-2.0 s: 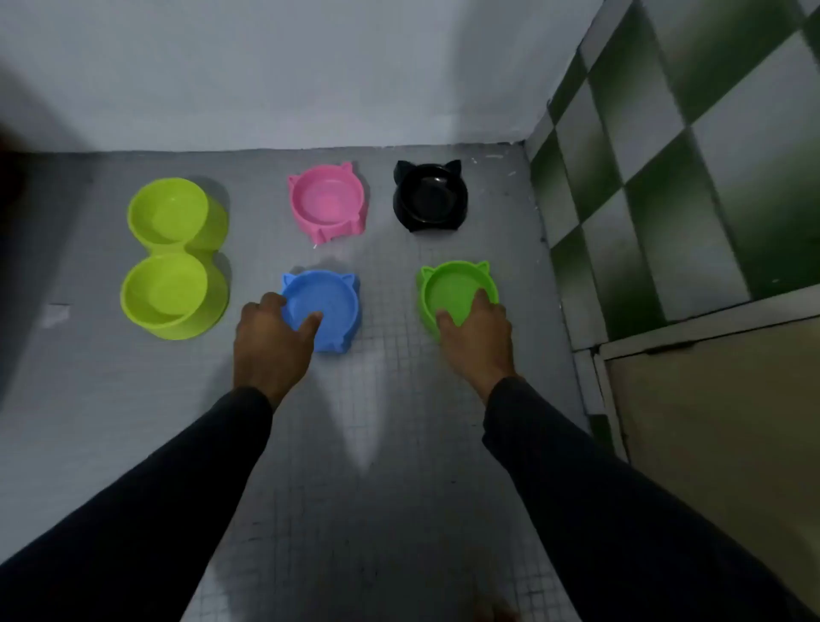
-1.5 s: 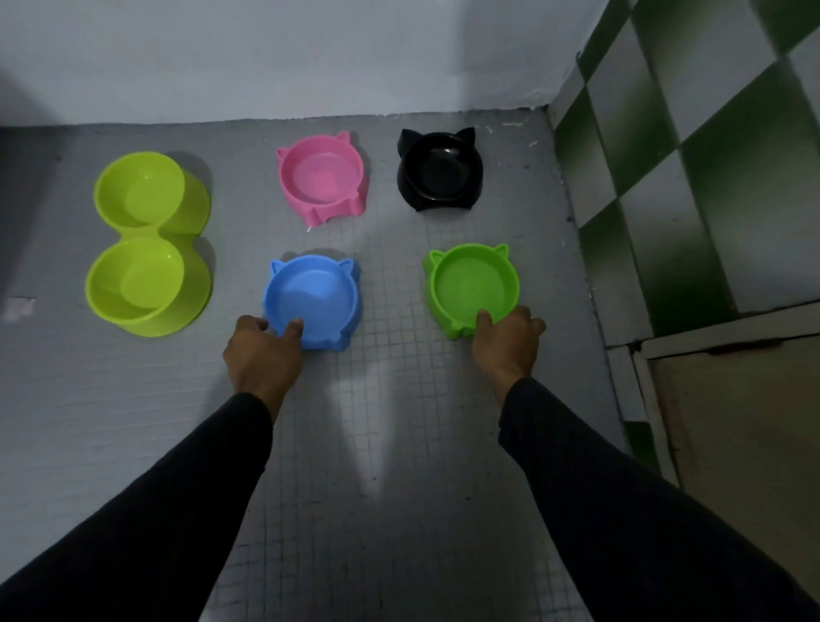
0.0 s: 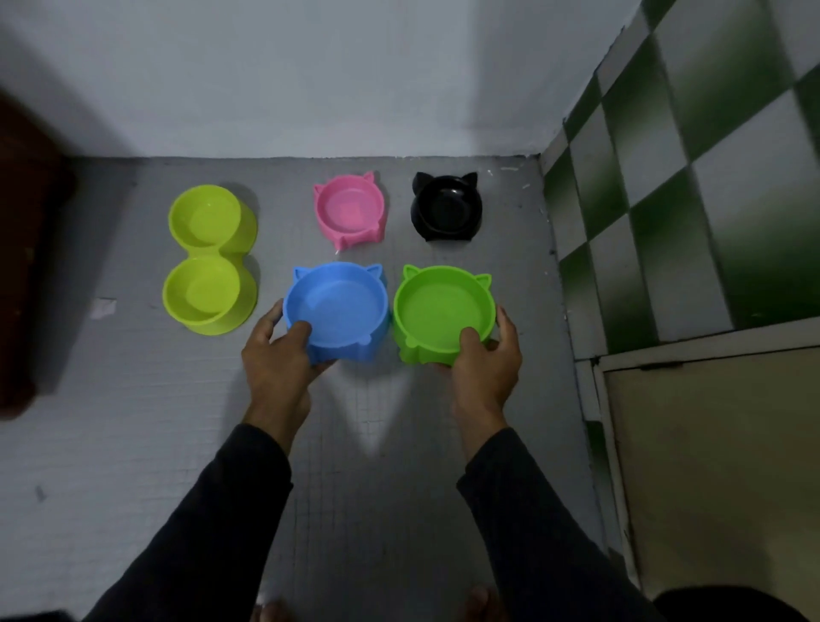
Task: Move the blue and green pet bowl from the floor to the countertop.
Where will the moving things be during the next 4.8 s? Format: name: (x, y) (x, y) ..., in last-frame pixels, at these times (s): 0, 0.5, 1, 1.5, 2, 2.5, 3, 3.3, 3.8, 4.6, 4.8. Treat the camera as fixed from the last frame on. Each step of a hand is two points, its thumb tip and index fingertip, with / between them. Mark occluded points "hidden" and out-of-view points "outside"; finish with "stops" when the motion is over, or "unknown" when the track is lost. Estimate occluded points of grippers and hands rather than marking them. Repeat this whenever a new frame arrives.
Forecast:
blue cat-ear pet bowl: (337, 309) (159, 119) hidden hidden hidden hidden hidden hidden hidden hidden hidden
green cat-ear pet bowl: (443, 313) (607, 128) hidden hidden hidden hidden hidden hidden hidden hidden hidden
left hand: (311, 325)/(291, 301) (52, 159)/outside unknown
right hand: (464, 334)/(496, 304) (658, 237)/(770, 117) unknown

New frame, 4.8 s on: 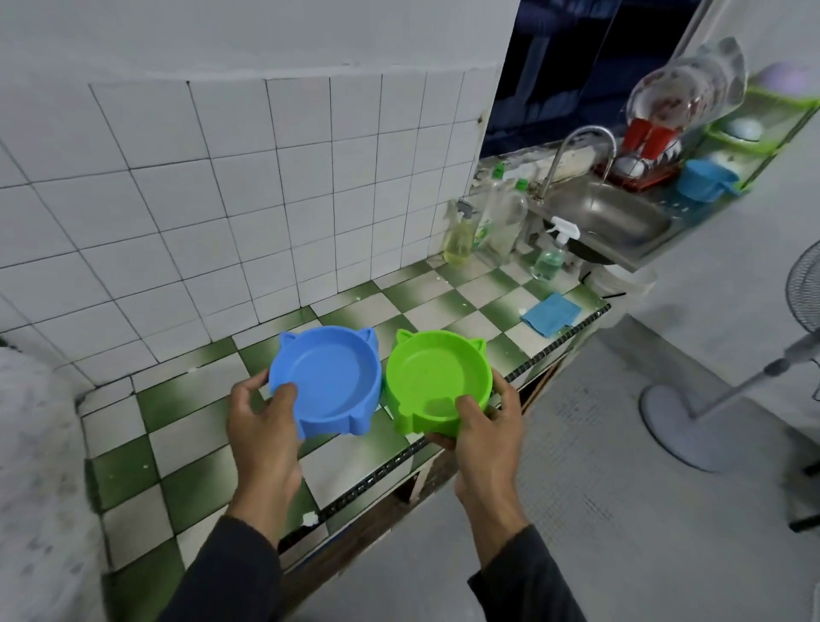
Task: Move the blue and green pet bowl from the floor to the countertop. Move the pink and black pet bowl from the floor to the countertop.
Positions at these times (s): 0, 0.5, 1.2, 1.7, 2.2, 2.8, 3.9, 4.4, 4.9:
blue cat-ear pet bowl: (325, 378) (335, 331) (339, 340) (333, 355) (334, 359) (334, 360) (337, 358) (337, 358) hidden
green cat-ear pet bowl: (437, 380) (419, 328) (392, 323) (382, 338) (381, 342) (382, 342) (381, 327) (381, 327) hidden
left hand: (291, 382)/(275, 369) (306, 341)/(294, 332) (311, 356)/(305, 348) (311, 368)/(299, 365) (317, 371)/(300, 376) (317, 375)/(314, 376) (290, 340)/(237, 350) outside unknown
right hand: (462, 400)/(487, 368) (438, 335)/(452, 311) (409, 317)/(414, 301) (401, 327)/(401, 317) (402, 328)/(401, 336) (408, 332)/(406, 334) (336, 320)/(317, 288) (58, 542)/outside unknown

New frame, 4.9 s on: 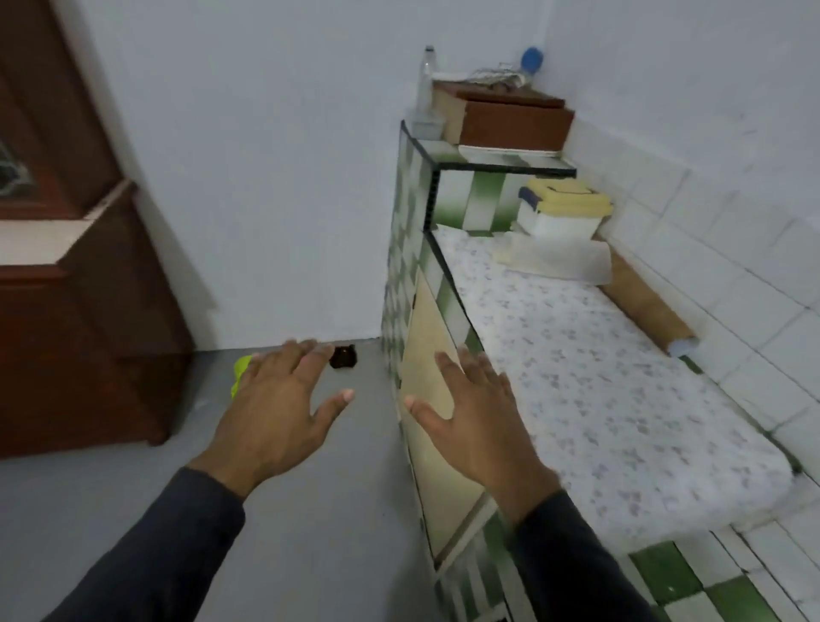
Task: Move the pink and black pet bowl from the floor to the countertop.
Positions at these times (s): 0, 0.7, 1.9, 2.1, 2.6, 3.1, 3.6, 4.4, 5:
pink cat-ear pet bowl: (302, 360) (302, 360) (302, 360) (302, 360) (302, 360) (301, 359) (301, 362) (299, 349) (289, 289)
black cat-ear pet bowl: (343, 357) (343, 357) (343, 357) (343, 357) (343, 357) (340, 357) (340, 360) (332, 347) (327, 287)
left hand: (349, 390)/(328, 347) (234, 285)/(220, 278) (293, 280)/(283, 287) (298, 296)/(290, 302) (304, 348)/(298, 348) (299, 360)/(287, 370) (296, 366)/(295, 372) (294, 348)/(286, 349) (280, 286)/(275, 287)
right hand: (411, 394)/(440, 346) (305, 286)/(311, 266) (325, 281)/(332, 277) (328, 295)/(333, 292) (331, 347)/(339, 346) (340, 359)/(347, 366) (343, 362)/(346, 367) (333, 344)/(346, 343) (328, 285)/(340, 279)

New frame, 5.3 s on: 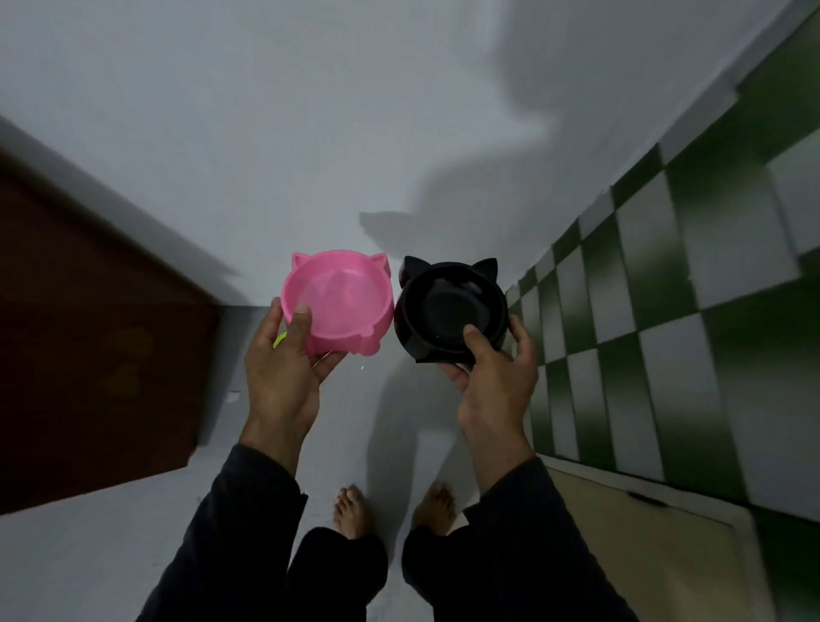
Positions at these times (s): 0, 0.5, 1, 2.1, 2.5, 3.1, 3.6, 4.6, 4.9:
pink cat-ear pet bowl: (337, 301) (303, 127) hidden hidden hidden hidden hidden hidden hidden
black cat-ear pet bowl: (451, 310) (610, 149) hidden hidden hidden hidden hidden hidden hidden
left hand: (308, 308)/(296, 290) (229, 147)/(207, 128) unknown
right hand: (461, 329)/(504, 308) (633, 181)/(716, 156) unknown

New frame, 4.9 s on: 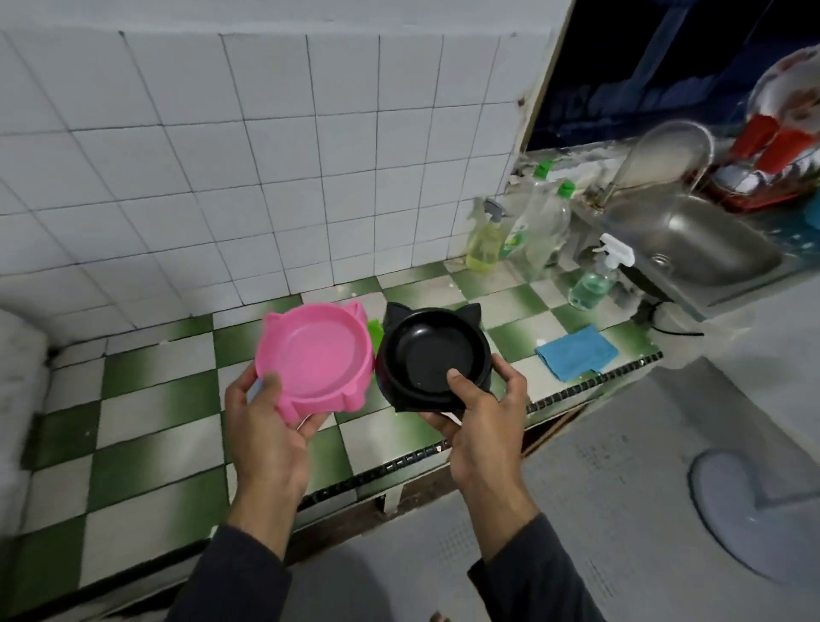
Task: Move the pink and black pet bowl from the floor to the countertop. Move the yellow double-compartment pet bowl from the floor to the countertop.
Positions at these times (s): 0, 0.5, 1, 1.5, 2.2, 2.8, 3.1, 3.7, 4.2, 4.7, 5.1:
pink cat-ear pet bowl: (315, 358) (294, 386) (308, 421) (315, 437) (314, 437) (314, 436) (318, 436) (318, 436) (318, 436) hidden hidden
black cat-ear pet bowl: (433, 357) (395, 360) (392, 393) (389, 399) (386, 403) (385, 405) (389, 402) (389, 402) hidden hidden hidden
left hand: (278, 379)/(266, 362) (262, 410)/(249, 396) (287, 441)/(272, 432) (301, 457)/(280, 449) (280, 451)/(279, 450) (286, 448)/(278, 447) (287, 417)/(279, 417) (244, 366)/(207, 361) (12, 539)/outside unknown
right hand: (445, 374)/(485, 352) (412, 370)/(436, 348) (410, 391)/(425, 378) (404, 402)/(420, 386) (414, 394)/(419, 393) (403, 405)/(416, 391) (391, 385)/(397, 373) (316, 341)/(305, 300) (118, 467)/(101, 402) outside unknown

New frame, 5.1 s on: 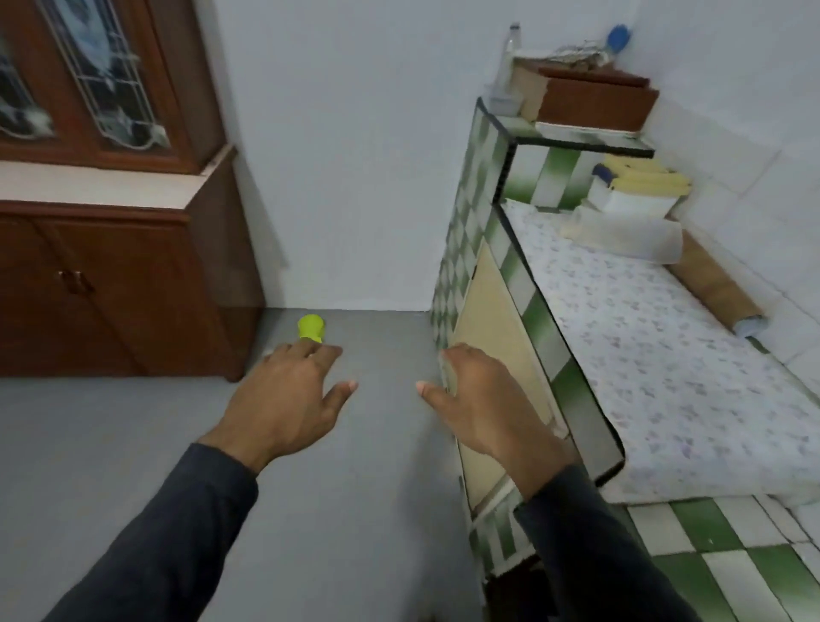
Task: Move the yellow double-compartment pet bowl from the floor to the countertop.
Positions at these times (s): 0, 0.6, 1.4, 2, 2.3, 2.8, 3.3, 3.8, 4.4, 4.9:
left hand: (352, 380)/(339, 349) (306, 272)/(292, 265) (287, 217)/(277, 217) (291, 239)/(281, 245) (291, 270)/(280, 273) (296, 320)/(287, 322) (300, 339)/(289, 340) (300, 342)/(293, 346) (286, 339)/(285, 338) (280, 327)/(281, 330)
right hand: (420, 380)/(446, 348) (350, 278)/(367, 275) (321, 222)/(331, 220) (317, 231)/(323, 229) (315, 258)/(322, 256) (316, 307)/(322, 303) (312, 320)/(320, 316) (317, 322)/(320, 318) (319, 320)/(318, 320) (323, 315)/(322, 320)

